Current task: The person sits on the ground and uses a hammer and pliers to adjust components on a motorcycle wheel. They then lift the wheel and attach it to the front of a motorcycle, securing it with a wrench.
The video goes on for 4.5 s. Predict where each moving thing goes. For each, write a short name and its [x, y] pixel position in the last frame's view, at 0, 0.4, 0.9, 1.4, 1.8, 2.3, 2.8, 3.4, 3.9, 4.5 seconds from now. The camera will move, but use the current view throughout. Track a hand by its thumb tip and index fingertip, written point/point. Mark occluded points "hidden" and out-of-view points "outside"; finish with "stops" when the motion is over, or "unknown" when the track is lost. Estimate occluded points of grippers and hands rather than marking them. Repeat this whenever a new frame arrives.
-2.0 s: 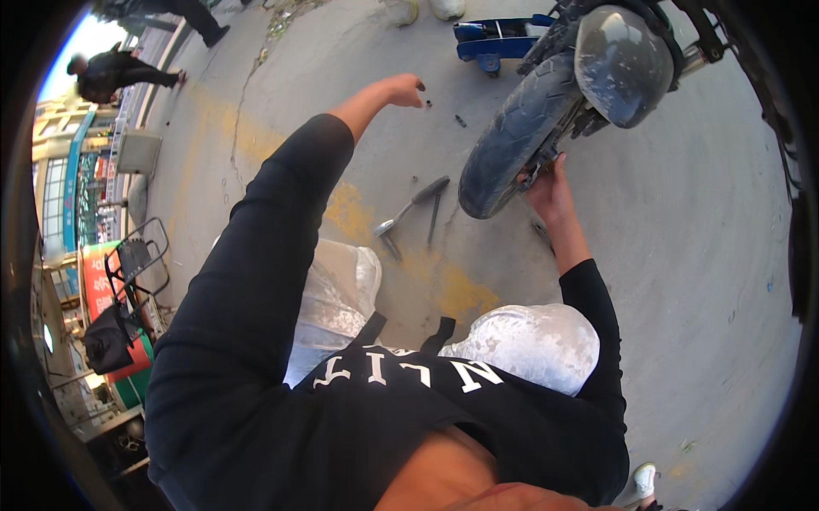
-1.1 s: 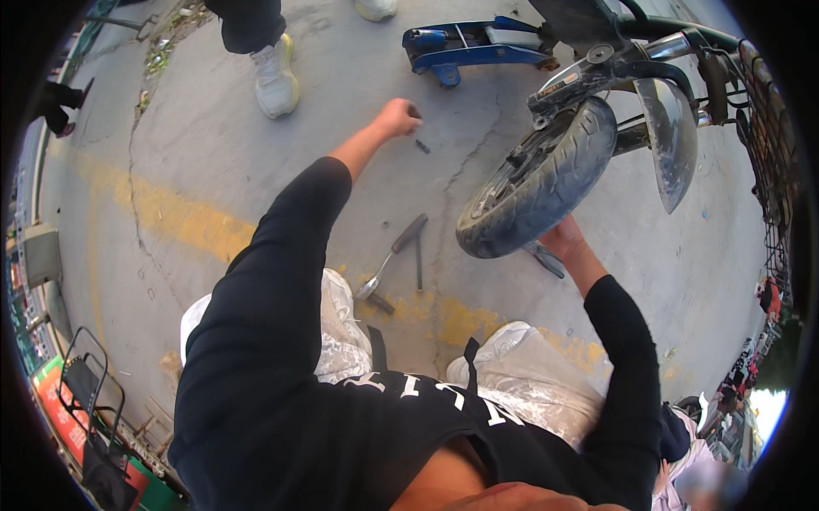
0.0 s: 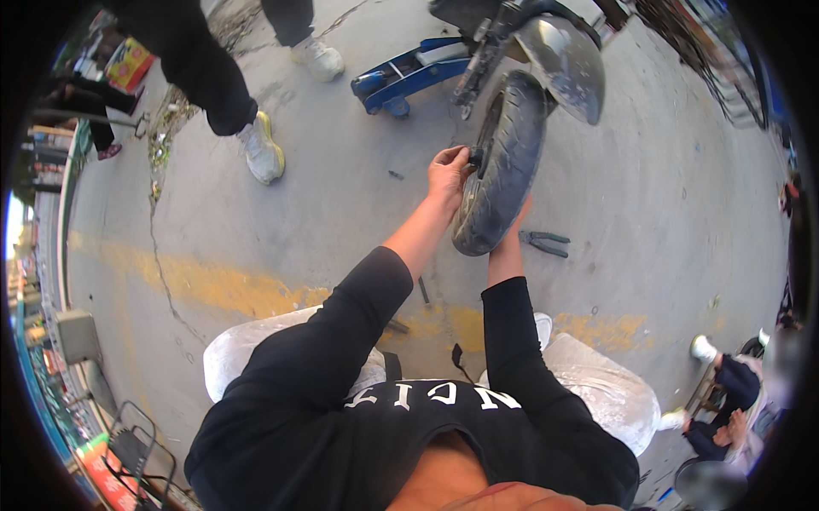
motorcycle wheel with black tire: [502, 164] [466, 160] [459, 162] [456, 147] [457, 140] [458, 138] [460, 136] [458, 154] [489, 161] [459, 143]
small black axle spacer: [473, 157] hidden hidden hidden hidden hidden hidden hidden [461, 121] hidden
left hand: [464, 147]/[464, 145] [463, 155]/[474, 152] [449, 155]/[460, 150] [447, 129]/[455, 124] [455, 127]/[454, 127] [435, 120]/[446, 118] [437, 116]/[447, 118] [447, 121]/[458, 125] [462, 122]/[459, 116] unknown
right hand: [507, 171]/[503, 163] [495, 169]/[496, 161] [494, 164]/[495, 157] [496, 141]/[492, 133] [499, 141]/[491, 136] [500, 137]/[482, 133] [502, 136]/[483, 131] [502, 139]/[488, 135] [507, 142]/[493, 137] [501, 138]/[486, 134]

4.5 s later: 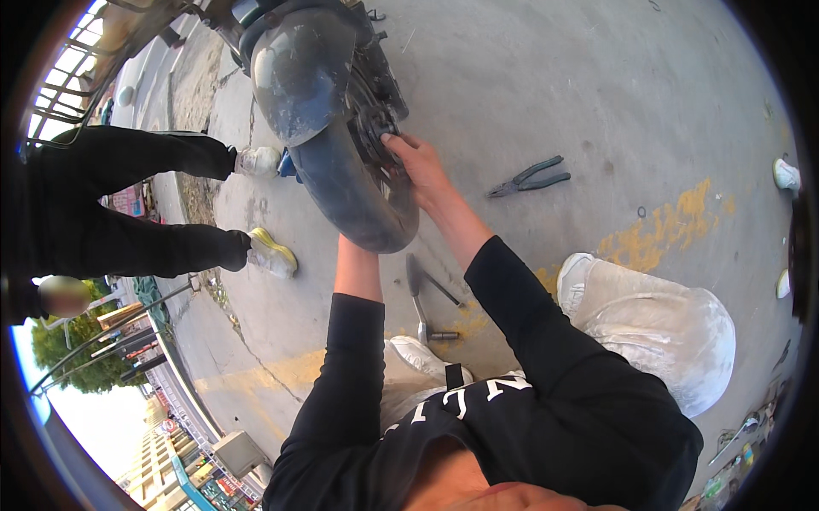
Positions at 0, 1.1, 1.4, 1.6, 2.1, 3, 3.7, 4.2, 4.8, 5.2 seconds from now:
motorcycle wheel with black tire: [358, 172] hidden hidden hidden hidden hidden [388, 148] [382, 146] [385, 159] [383, 160]
long dark axle bolt: [443, 290] [431, 271] [457, 164] [423, 133] [426, 123] [405, 118] hidden hidden hidden hidden
right hand: [387, 136]/[380, 139] [446, 275]/[447, 272] [459, 172]/[459, 170] [434, 141]/[433, 139] [445, 125]/[439, 117] [414, 129]/[410, 117] [459, 89]/[457, 103] [454, 94]/[455, 111] [430, 110]/[433, 121] [420, 111]/[429, 129]

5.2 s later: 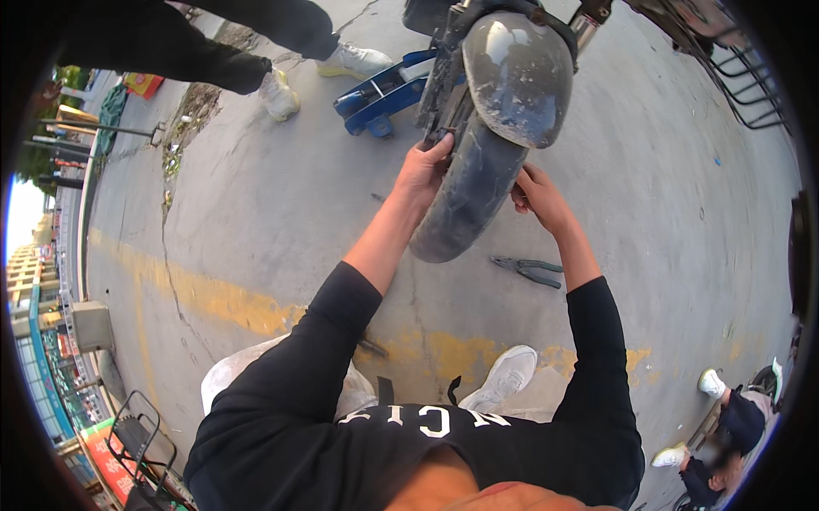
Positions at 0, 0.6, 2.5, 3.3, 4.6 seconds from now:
small metal axle nut: hidden hidden [376, 271] [427, 131] [429, 134]
left hand: [453, 136]/[456, 132] [461, 137]/[464, 131] [369, 272]/[369, 265] [425, 124]/[424, 128] [427, 123]/[418, 130]
right hand: [512, 163]/[503, 179] [522, 172]/[515, 170] [562, 178]/[530, 160] [500, 170]/[497, 166] [494, 159]/[492, 176]

